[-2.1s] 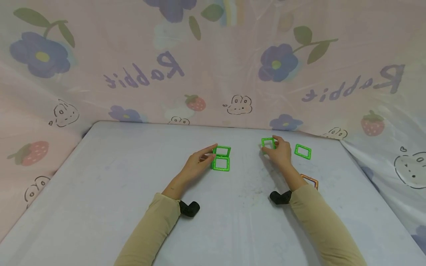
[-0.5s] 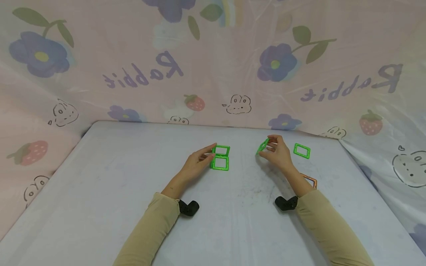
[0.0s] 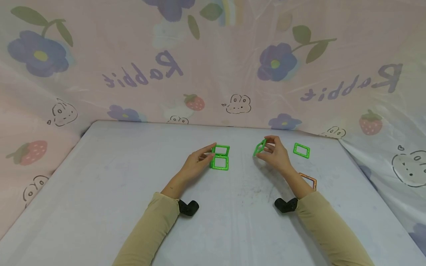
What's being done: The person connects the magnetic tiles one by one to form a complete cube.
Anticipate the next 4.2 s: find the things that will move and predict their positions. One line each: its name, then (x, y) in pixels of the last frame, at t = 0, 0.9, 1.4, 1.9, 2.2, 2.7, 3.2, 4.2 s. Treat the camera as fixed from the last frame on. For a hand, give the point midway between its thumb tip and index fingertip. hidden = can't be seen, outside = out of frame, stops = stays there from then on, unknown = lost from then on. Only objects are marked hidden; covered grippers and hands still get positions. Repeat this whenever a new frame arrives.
green square magnetic tile: (260, 148) (254, 152) (253, 153) (248, 155) (247, 156) (243, 157) (240, 158) (233, 159)
right hand: (264, 146) (259, 151) (256, 152) (252, 154) (250, 155) (246, 157) (243, 157) (236, 158)

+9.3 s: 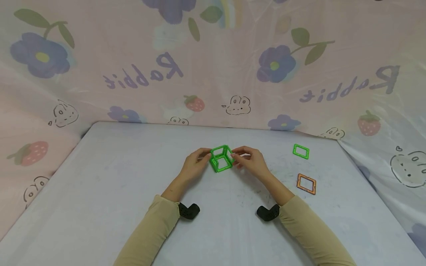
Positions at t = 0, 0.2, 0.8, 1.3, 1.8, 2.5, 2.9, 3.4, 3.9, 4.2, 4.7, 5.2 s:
green square magnetic tile: (229, 155) (229, 155) (227, 153) (227, 152) (225, 150) stops
right hand: (234, 154) (234, 154) (234, 153) (234, 153) (234, 152) (232, 151) (231, 151) (231, 152) (241, 148) (251, 147) (264, 147) (270, 146)

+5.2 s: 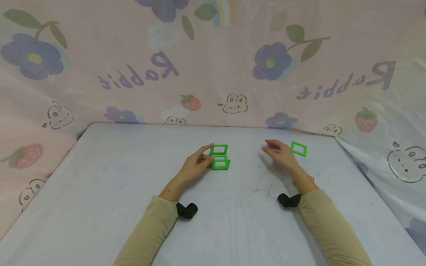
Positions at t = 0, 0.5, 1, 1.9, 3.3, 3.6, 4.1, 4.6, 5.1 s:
right hand: (268, 145) (275, 143) (284, 142) (297, 144) (302, 151) (301, 151) (301, 147) (301, 143) (300, 142)

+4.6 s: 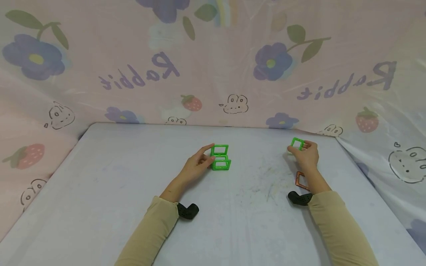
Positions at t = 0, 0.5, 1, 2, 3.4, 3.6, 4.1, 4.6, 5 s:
green square magnetic tile: (298, 145) (297, 145) (292, 144) (281, 147) (266, 149) (264, 150) (259, 150) (254, 152) (249, 153)
right hand: (302, 144) (301, 143) (295, 143) (286, 146) (270, 149) (268, 149) (263, 150) (258, 151) (253, 152)

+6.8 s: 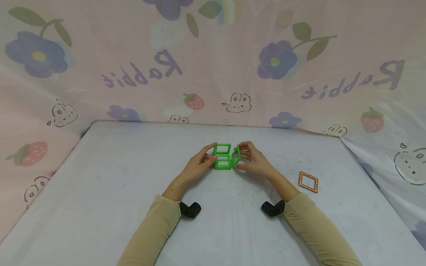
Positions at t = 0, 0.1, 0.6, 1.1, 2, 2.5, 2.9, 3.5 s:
right hand: (239, 157) (238, 157) (236, 156) (234, 157) (234, 158) (241, 159) (253, 160) (268, 163)

